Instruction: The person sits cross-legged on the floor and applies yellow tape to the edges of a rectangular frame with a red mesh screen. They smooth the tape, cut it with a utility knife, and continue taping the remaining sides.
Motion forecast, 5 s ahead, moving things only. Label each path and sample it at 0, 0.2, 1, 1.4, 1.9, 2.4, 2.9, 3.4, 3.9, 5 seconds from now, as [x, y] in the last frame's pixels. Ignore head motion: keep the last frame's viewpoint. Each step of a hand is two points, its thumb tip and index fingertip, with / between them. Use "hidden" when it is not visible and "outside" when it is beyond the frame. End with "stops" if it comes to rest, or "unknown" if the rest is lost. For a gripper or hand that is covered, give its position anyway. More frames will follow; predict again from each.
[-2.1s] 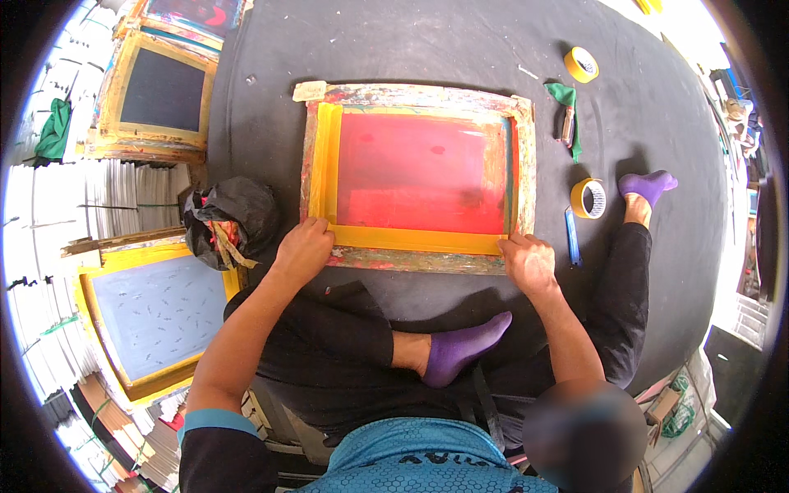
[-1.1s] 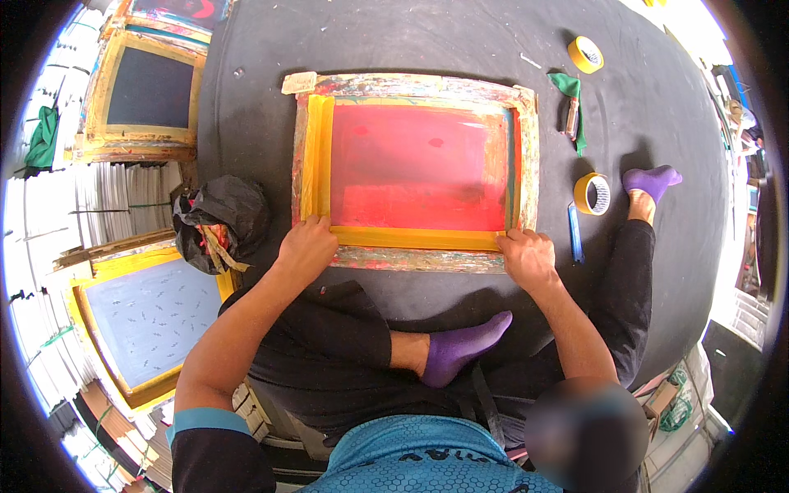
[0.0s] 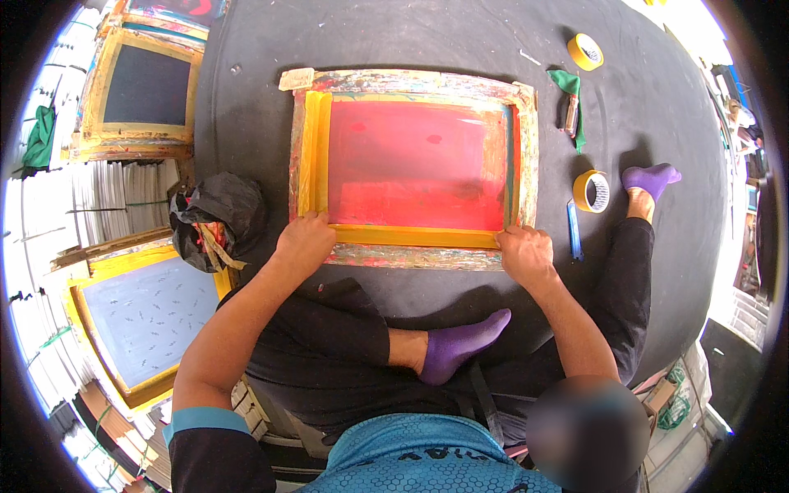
strip of yellow tape: [414, 237] [414, 236] [417, 237] [421, 237] [417, 237] [413, 236] [374, 235] [434, 241] stops
left hand: [319, 240]/[319, 236] [319, 240]/[319, 236] [322, 234]/[319, 231] [323, 233]/[320, 230] [321, 233]/[317, 231] [317, 233]/[316, 230] [323, 231]/[323, 231] [320, 222]/[316, 206] [326, 226]/[310, 211] [307, 206]/[299, 211]
right hand: [509, 246]/[506, 245] [509, 246]/[505, 244] [508, 243]/[509, 242] [510, 235]/[510, 232] [498, 232]/[499, 229] [470, 228]/[471, 228] [394, 224]/[397, 227] [349, 227]/[356, 224] [340, 229]/[342, 222] [328, 233]/[327, 218]

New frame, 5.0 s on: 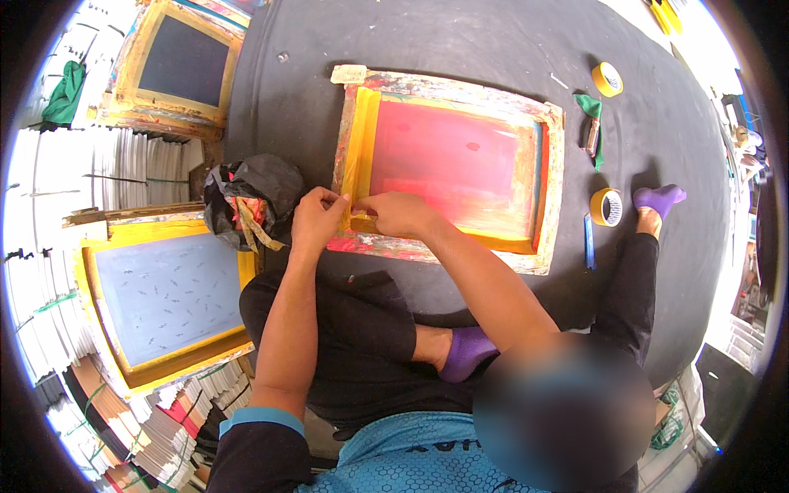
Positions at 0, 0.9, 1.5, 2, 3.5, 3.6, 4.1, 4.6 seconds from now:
strip of yellow tape: [471, 239] [438, 234] [428, 231] [444, 238] stops
left hand: [345, 197]/[334, 202] [350, 194]/[339, 198] [397, 253]/[387, 231] [409, 260]/[407, 229] [360, 264]/[359, 243] [360, 249]/[356, 230] [347, 225]/[351, 210] [347, 225]/[350, 210]
right hand: [362, 226]/[361, 212] [359, 233]/[366, 233] [419, 252]/[435, 237] [477, 270]/[495, 239] [395, 272]/[395, 243] [394, 273]/[393, 247] [364, 274]/[363, 249] [412, 278]/[415, 251]

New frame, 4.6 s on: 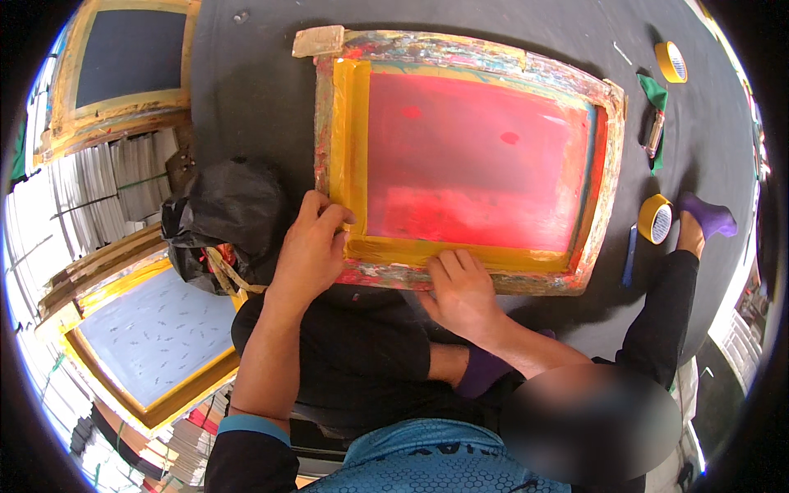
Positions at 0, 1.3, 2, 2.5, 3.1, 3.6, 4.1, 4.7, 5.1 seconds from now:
yellow tape roll: [655, 218] [655, 218] [655, 218] [655, 218] [655, 218] [649, 210] [648, 180] [586, 338] [566, 369]
left hand: [343, 237]/[347, 219] [370, 242]/[362, 224] [397, 290]/[401, 250] [413, 279]/[418, 251] [409, 272]/[382, 240] [459, 275]/[436, 242] [497, 275]/[483, 249] [614, 320]/[618, 286] [590, 356]/[588, 336]
right hand: [426, 295]/[431, 264] [486, 266]/[506, 260] [536, 250]/[540, 257] [459, 268]/[472, 257] [487, 271]/[507, 255] [655, 198]/[665, 204] [647, 177]/[646, 179] [598, 300]/[598, 293] [570, 341]/[584, 315]

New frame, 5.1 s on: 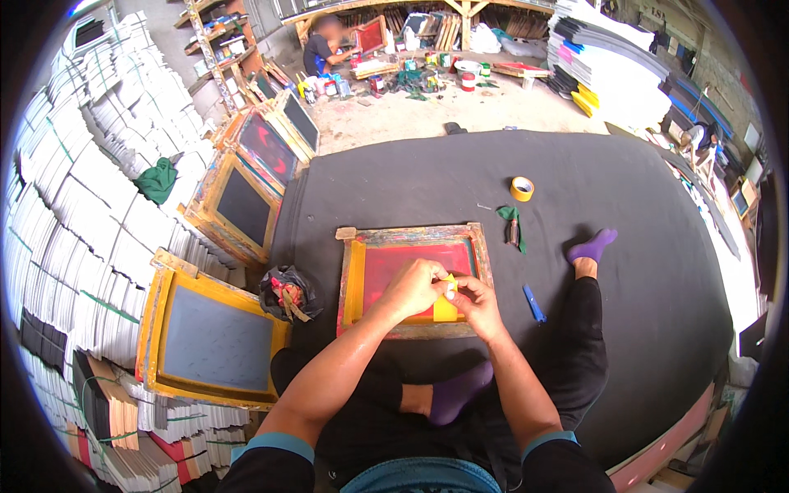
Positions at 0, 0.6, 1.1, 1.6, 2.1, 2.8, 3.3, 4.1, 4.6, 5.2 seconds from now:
yellow tape roll: [446, 302] [451, 301] [474, 310] [510, 326] [515, 330] [516, 325] [518, 324] [511, 322] [509, 325] [523, 328]
strip of yellow tape: hidden hidden [419, 302] [430, 329] [433, 336] [434, 335] [431, 334] [428, 335] stops
left hand: [447, 285]/[445, 282] [437, 271]/[436, 269] [380, 288]/[379, 290] [361, 325]/[360, 324] [368, 331]/[364, 332] [364, 337]/[356, 336] [358, 332]/[352, 335] stops
right hand: [445, 296]/[446, 284] [441, 308]/[459, 292] [461, 324]/[466, 300] [500, 333]/[507, 315] [510, 328]/[514, 323] [506, 319]/[514, 319] [511, 316]/[520, 321] [502, 323]/[514, 319] [500, 325]/[513, 321] [483, 345]/[490, 315]

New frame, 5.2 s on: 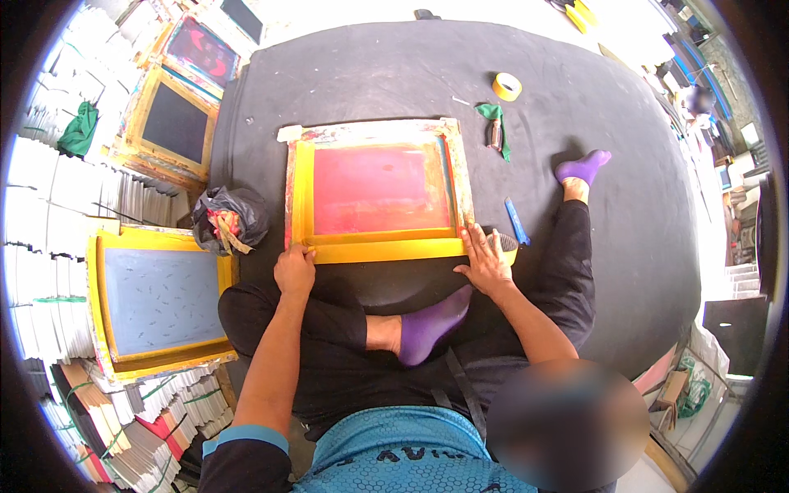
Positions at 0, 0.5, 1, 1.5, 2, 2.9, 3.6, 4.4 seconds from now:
blue utility knife: [515, 222] [515, 222] [515, 222] [515, 222] [513, 216] [473, 250] [471, 260] [483, 240]
right hand: [458, 263]/[466, 230] [482, 238]/[486, 224] [486, 236]/[489, 234] [493, 222]/[498, 215] [516, 224]/[523, 226] [475, 257]/[478, 245] [472, 273]/[470, 249] [480, 246]/[491, 230]

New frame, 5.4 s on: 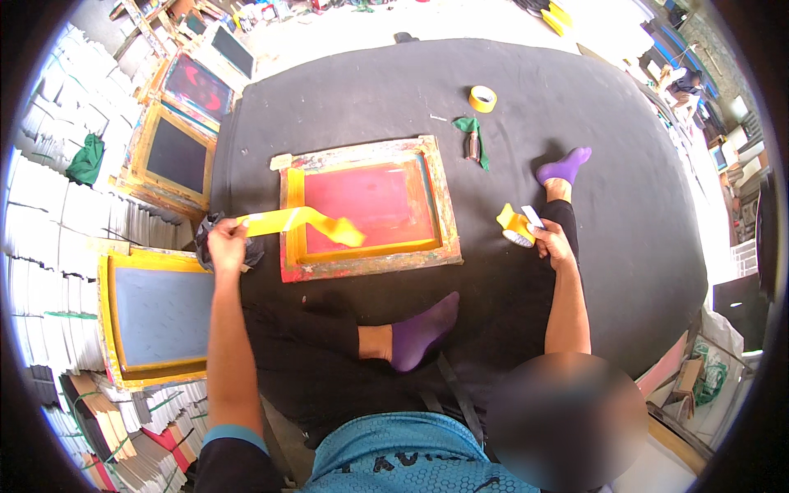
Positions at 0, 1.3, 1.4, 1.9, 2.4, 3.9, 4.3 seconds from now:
yellow tape roll: [518, 229] [512, 214] stops
blue utility knife: [534, 219] [502, 229] stops
strip of yellow tape: [300, 218] [317, 197] [318, 199] [319, 208] [304, 222] [377, 221] [411, 243]
left hand: [251, 222]/[250, 224] [264, 149]/[252, 143] [258, 142]/[246, 138] [295, 186]/[290, 174] [287, 166]/[271, 158] [312, 140]/[300, 114] [394, 260]/[397, 256]
right hand: [528, 226]/[530, 230] [373, 240]/[372, 238] [387, 252]/[385, 249] [328, 246]/[325, 219] [363, 279]/[363, 262] [414, 263]/[406, 258] [414, 223]/[406, 215]

